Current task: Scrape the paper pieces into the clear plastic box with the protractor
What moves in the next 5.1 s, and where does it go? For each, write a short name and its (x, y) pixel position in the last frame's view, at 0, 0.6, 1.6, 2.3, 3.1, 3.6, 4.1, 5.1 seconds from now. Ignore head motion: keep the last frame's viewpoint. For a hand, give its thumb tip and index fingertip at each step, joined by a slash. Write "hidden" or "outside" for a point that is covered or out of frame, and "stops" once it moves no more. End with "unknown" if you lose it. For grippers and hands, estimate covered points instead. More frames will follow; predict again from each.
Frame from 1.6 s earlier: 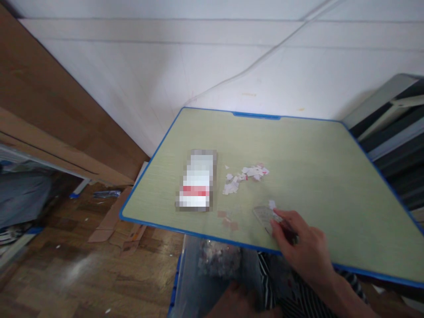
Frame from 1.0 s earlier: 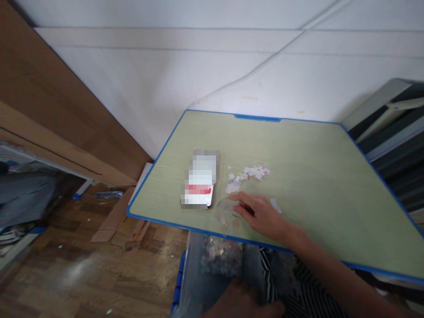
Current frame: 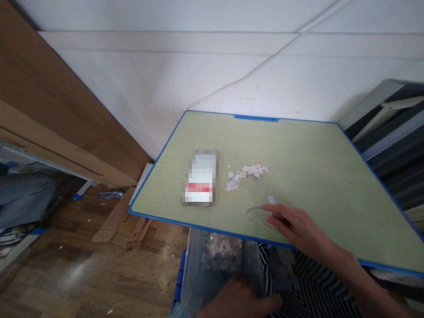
clear plastic protractor: (261, 216) (236, 226) (278, 205) (323, 257) (289, 179) (258, 176) (268, 179) (265, 184)
small bunch of white paper scraps: (272, 201) (272, 201) (278, 211) (302, 249) hidden hidden hidden hidden
left hand: (263, 314)/(275, 300) (265, 311)/(275, 299) (258, 316)/(272, 298) (249, 315)/(274, 300) (258, 313)/(272, 298) unknown
right hand: (267, 214)/(256, 209) (241, 223)/(231, 216) (284, 206)/(278, 208) (336, 271)/(321, 264) (299, 182)/(295, 185) (269, 174)/(260, 176) (274, 178)/(268, 181) (271, 184)/(269, 186)

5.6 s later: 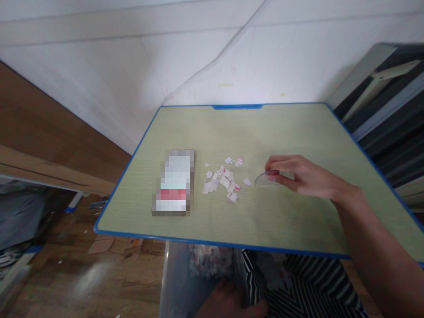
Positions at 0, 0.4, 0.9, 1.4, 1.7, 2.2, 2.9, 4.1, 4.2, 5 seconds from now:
clear plastic protractor: (268, 179) (267, 180) (282, 184) (273, 181) (278, 189) (267, 186) (255, 183) (269, 182) (254, 181) (266, 181)
white paper scrap: (247, 182) (253, 184) (265, 195) (265, 195) (264, 194) (273, 203) stops
right hand: (266, 175)/(268, 182) (267, 178)/(270, 186) (279, 179)/(286, 189) (272, 177)/(278, 187) (278, 184)/(285, 193) (262, 182)/(277, 191) (255, 181)/(266, 189) (266, 178)/(278, 186) (259, 178)/(266, 186) (264, 178)/(273, 186)

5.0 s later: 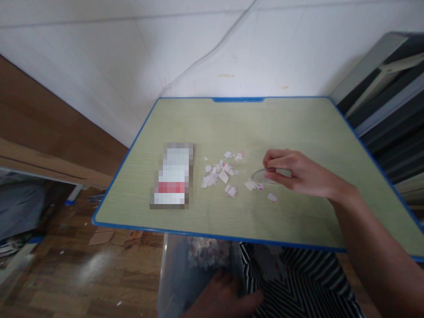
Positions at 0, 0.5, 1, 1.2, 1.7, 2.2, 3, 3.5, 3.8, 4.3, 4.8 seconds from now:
clear plastic protractor: (265, 176) (253, 172) (254, 156) (255, 161) (253, 158) (253, 164) (258, 173) (272, 182) (257, 158) stops
small bunch of white and red paper scraps: (254, 185) (254, 185) (254, 185) (254, 185) (254, 185) (254, 185) (256, 186) (275, 206) stops
right hand: (263, 172)/(272, 181) (254, 167)/(258, 175) (256, 157)/(259, 164) (257, 157)/(259, 163) (256, 159)/(257, 163) (258, 165)/(260, 168) (267, 172)/(266, 177) (269, 178)/(272, 186) (261, 157)/(263, 161) (256, 154)/(258, 160) (260, 161)/(262, 166)

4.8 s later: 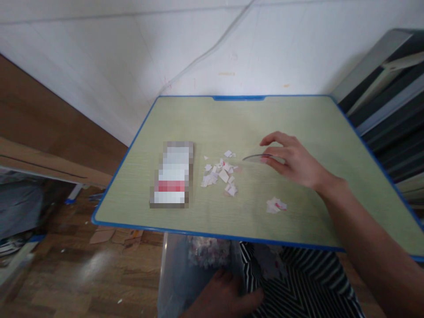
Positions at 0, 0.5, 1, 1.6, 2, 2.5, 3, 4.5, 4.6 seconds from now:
clear plastic protractor: (256, 158) (252, 168) (259, 170) (250, 173) (269, 175) (275, 170) (274, 176) (252, 192) (252, 185)
brown paper scrap: hidden (235, 178) (236, 178) (234, 179) (251, 183) (258, 186) (257, 186) (247, 204) (247, 204)
white paper scrap: hidden hidden hidden hidden hidden (232, 191) (232, 191) (233, 199) (232, 200)
right hand: (260, 160)/(262, 165) (257, 167)/(260, 173) (262, 170)/(265, 178) (255, 172)/(255, 177) (269, 172)/(270, 178) (275, 168)/(275, 175) (277, 170)/(277, 177) (254, 186)/(260, 194) (255, 185)/(262, 193)

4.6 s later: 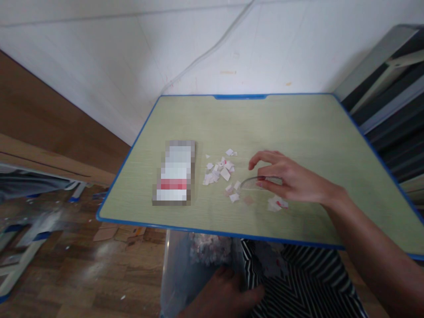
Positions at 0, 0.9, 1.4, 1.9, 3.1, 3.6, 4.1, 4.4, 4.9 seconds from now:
clear plastic protractor: (254, 183) (254, 175) (268, 172) (256, 185) (263, 189) (256, 189) (256, 181) (256, 181) (260, 174)
white paper scrap: (234, 197) (234, 197) (234, 197) (234, 197) (234, 197) (237, 200) (241, 188) (242, 185) (245, 178)
right hand: (257, 183)/(263, 191) (257, 171)/(261, 178) (267, 167)/(271, 175) (259, 182)/(263, 189) (259, 187)/(267, 194) (257, 189)/(262, 196) (256, 180)/(260, 187) (258, 177)/(260, 183) (263, 173)/(267, 179)

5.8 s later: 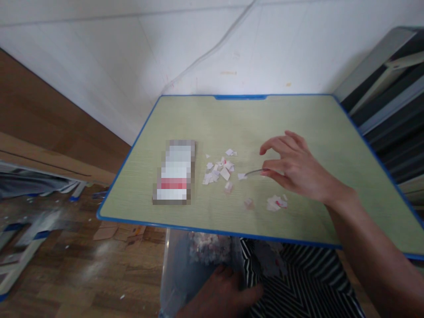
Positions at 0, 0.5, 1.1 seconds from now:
white paper scrap: (242, 176) (245, 175) (241, 165)

